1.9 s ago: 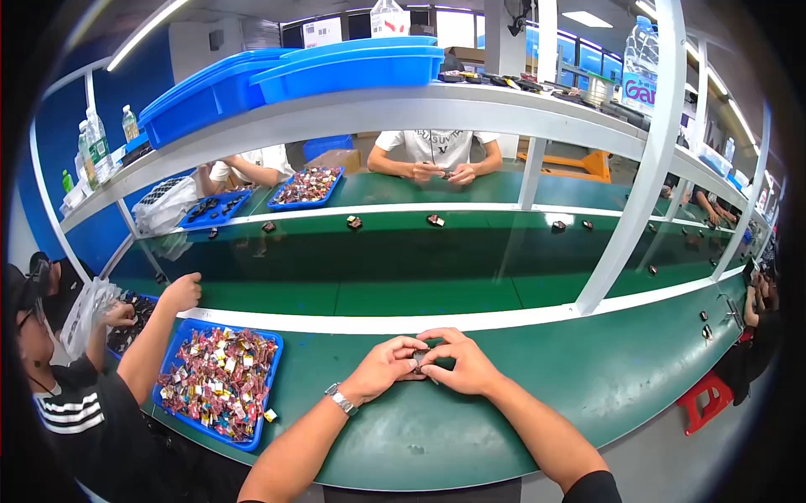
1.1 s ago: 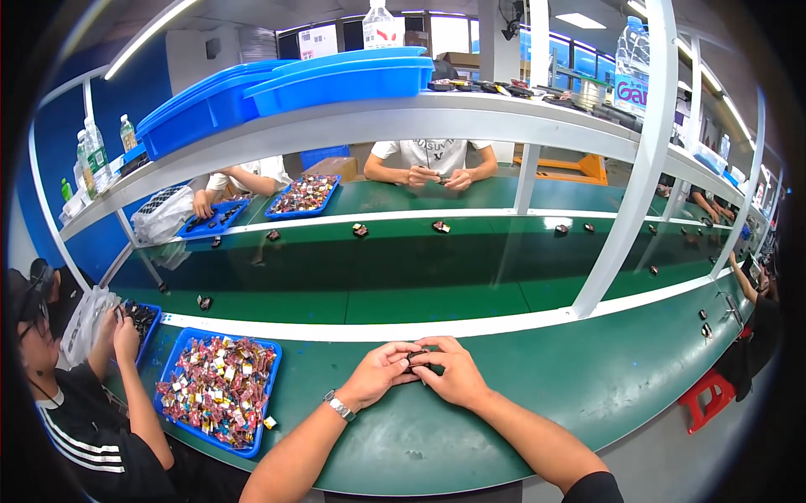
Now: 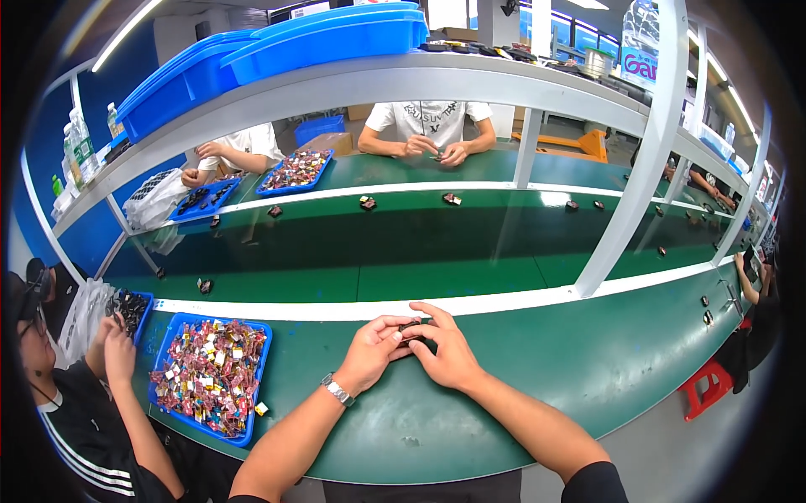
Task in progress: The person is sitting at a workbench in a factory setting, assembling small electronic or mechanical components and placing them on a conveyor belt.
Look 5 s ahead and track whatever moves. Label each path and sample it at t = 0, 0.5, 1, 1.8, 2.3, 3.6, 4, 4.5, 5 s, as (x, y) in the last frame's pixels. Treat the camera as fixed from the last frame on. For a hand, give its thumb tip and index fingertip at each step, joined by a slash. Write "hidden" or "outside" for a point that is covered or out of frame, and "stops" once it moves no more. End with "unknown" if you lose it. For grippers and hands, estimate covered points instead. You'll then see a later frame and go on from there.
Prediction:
small black casing with wired battery: (409, 331) (404, 340) (407, 343) (406, 339) (406, 339) (453, 280) (462, 279) (458, 285) (458, 285)
small black casing with wired battery: (204, 285) (204, 285) (204, 285) (204, 285) (204, 285) (204, 285) (266, 316) (363, 352) (346, 374)
left hand: (401, 331)/(408, 320) (403, 336)/(413, 324) (410, 337)/(417, 326) (405, 339)/(415, 323) (405, 340)/(414, 324) (276, 265)/(261, 256) (247, 283)/(242, 278) (397, 343)/(401, 307) (404, 375)/(414, 324)
right hand: (411, 347)/(404, 332) (422, 339)/(417, 332) (420, 340)/(418, 332) (418, 342)/(416, 333) (418, 341)/(416, 335) (466, 269)/(472, 259) (466, 273)/(466, 267) (436, 320)/(430, 309) (424, 360)/(412, 349)

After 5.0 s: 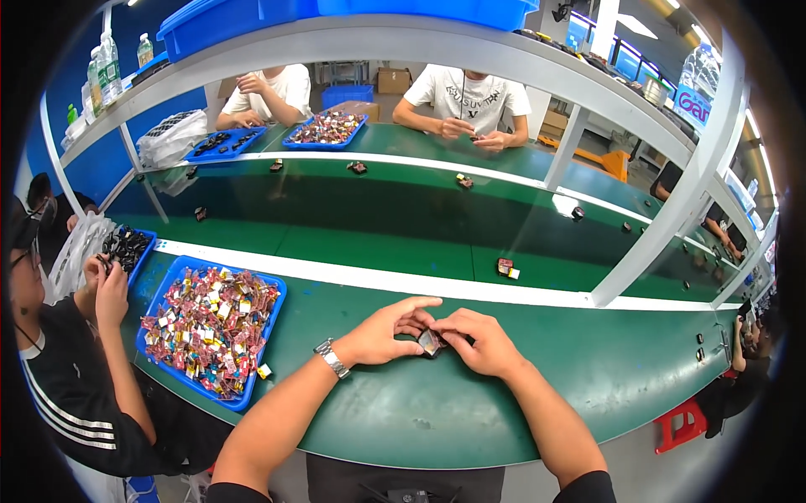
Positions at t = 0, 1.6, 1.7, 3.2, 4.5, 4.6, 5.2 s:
small black casing with wired battery: (429, 342) (456, 325) (455, 325) (471, 319) (448, 324) (449, 323) (447, 331)
left hand: (423, 352)/(441, 302) (425, 332)/(436, 313) (425, 331)/(436, 313) unknown
right hand: (445, 340)/(435, 327) (437, 337)/(436, 332) (436, 339)/(435, 333) (433, 333)/(431, 322) (435, 326)/(434, 318) (435, 324)/(435, 317) (434, 321)/(435, 307)

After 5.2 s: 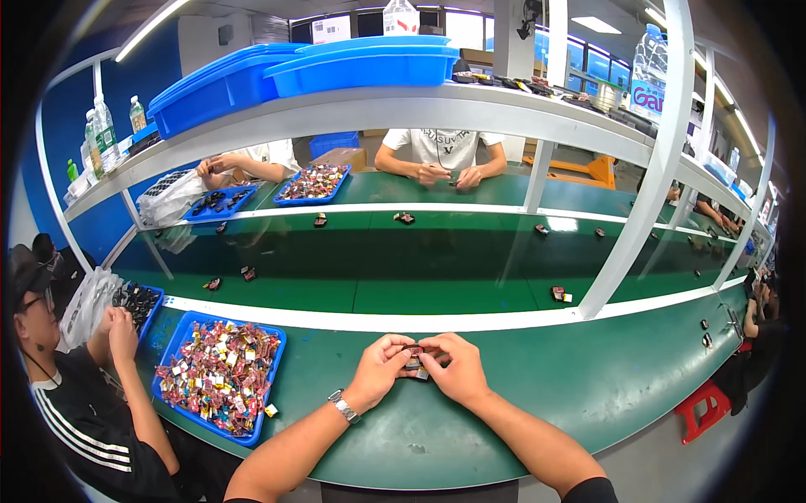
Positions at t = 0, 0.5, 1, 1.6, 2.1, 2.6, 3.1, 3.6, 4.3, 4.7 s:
small black casing with wired battery: (416, 361) (424, 360) (444, 346) (458, 304) (542, 270) stops
small black casing with wired battery: (248, 273) (248, 273) (248, 273) (248, 273) (261, 272) (292, 297) (394, 366) (380, 352) (428, 366) (437, 359)
left hand: (409, 351)/(413, 343) (414, 357)/(417, 350) (412, 357)/(413, 343) (409, 350)/(414, 344) (294, 273)/(272, 268) (292, 273)/(279, 264) (421, 363)/(427, 321) (417, 361)/(428, 341) (417, 364)/(428, 346) (409, 367)/(420, 351)
right hand: (424, 355)/(423, 342) (421, 356)/(424, 350) (425, 353)/(425, 344) (472, 293)/(475, 289) (424, 321)/(420, 314) (425, 319)/(422, 315) (454, 335)/(446, 323) (440, 369)/(426, 355) (431, 379)/(426, 370) (426, 376)/(423, 370)

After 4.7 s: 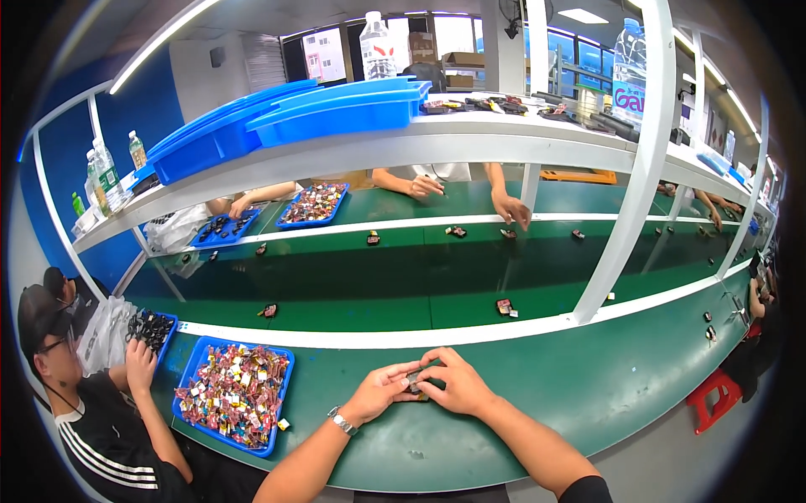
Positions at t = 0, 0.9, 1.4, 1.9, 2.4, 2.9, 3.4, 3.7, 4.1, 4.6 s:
small black casing with wired battery: (416, 380) (412, 376) (409, 377) (410, 374) (404, 373) (407, 374) (402, 373) (402, 375) (398, 381) (402, 371)

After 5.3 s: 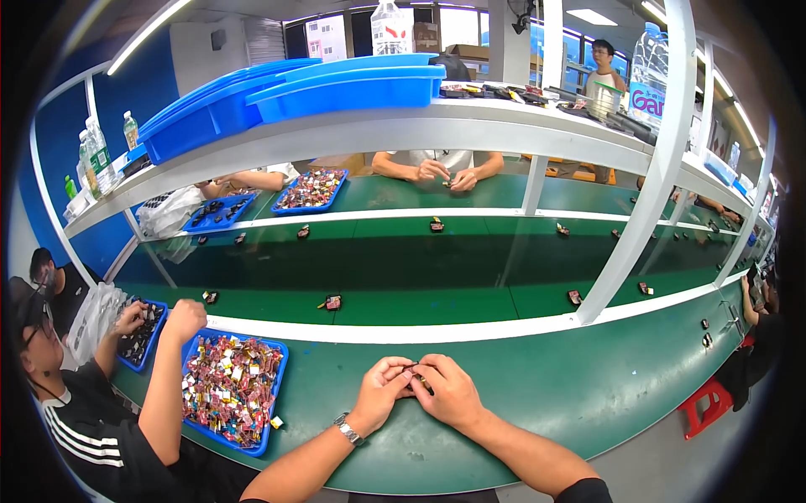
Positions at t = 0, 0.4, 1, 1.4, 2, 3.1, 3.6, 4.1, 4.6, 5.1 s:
small black casing with wired battery: (417, 377) (412, 384) (527, 298) stops
small black casing with wired battery: (332, 302) (332, 302) (350, 304) (370, 323) (408, 371) (415, 369) (417, 373) (415, 368) stops
left hand: (407, 373)/(410, 363) (410, 373)/(412, 362) (360, 307)/(337, 295) (374, 329)/(361, 305) (408, 373)/(414, 349) (416, 378)/(426, 358) (416, 373)/(426, 360) (405, 370)/(417, 359) stops
right hand: (416, 377)/(418, 371) (422, 372)/(423, 361) (475, 326)/(481, 312) (450, 350)/(449, 335) (426, 377)/(422, 362) (426, 378)/(425, 372) (426, 380)/(425, 374) (418, 381)/(415, 373) stops

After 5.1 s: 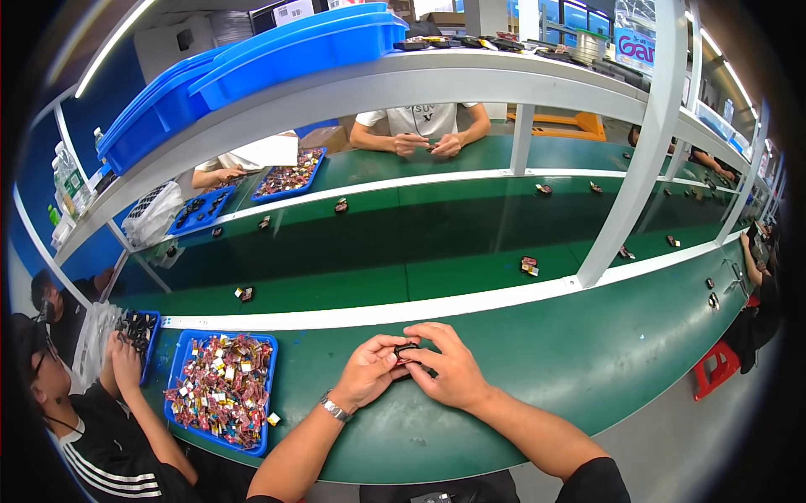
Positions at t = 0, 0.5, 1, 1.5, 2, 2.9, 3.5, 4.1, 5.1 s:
small black casing with wired battery: (405, 352) (396, 352) (385, 353) (391, 354) (397, 360) (395, 359) (452, 282) stops
small black casing with wired battery: (246, 294) (246, 294) (246, 294) (246, 294) (246, 294) (246, 294) (283, 293) (356, 349) (375, 366)
left hand: (393, 354)/(404, 341) (399, 347)/(410, 335) (403, 346)/(414, 333) (407, 346)/(416, 334) (405, 347)/(411, 337) (403, 351)/(408, 336) (305, 291)/(279, 282) (387, 344)/(376, 303) (407, 352)/(417, 335)
right hand: (413, 365)/(406, 355) (416, 361)/(405, 349) (419, 353)/(415, 343) (420, 349)/(418, 340) (417, 348)/(415, 337) (414, 345)/(413, 338) (465, 275)/(466, 264) (433, 341)/(427, 326) (423, 355)/(415, 342)

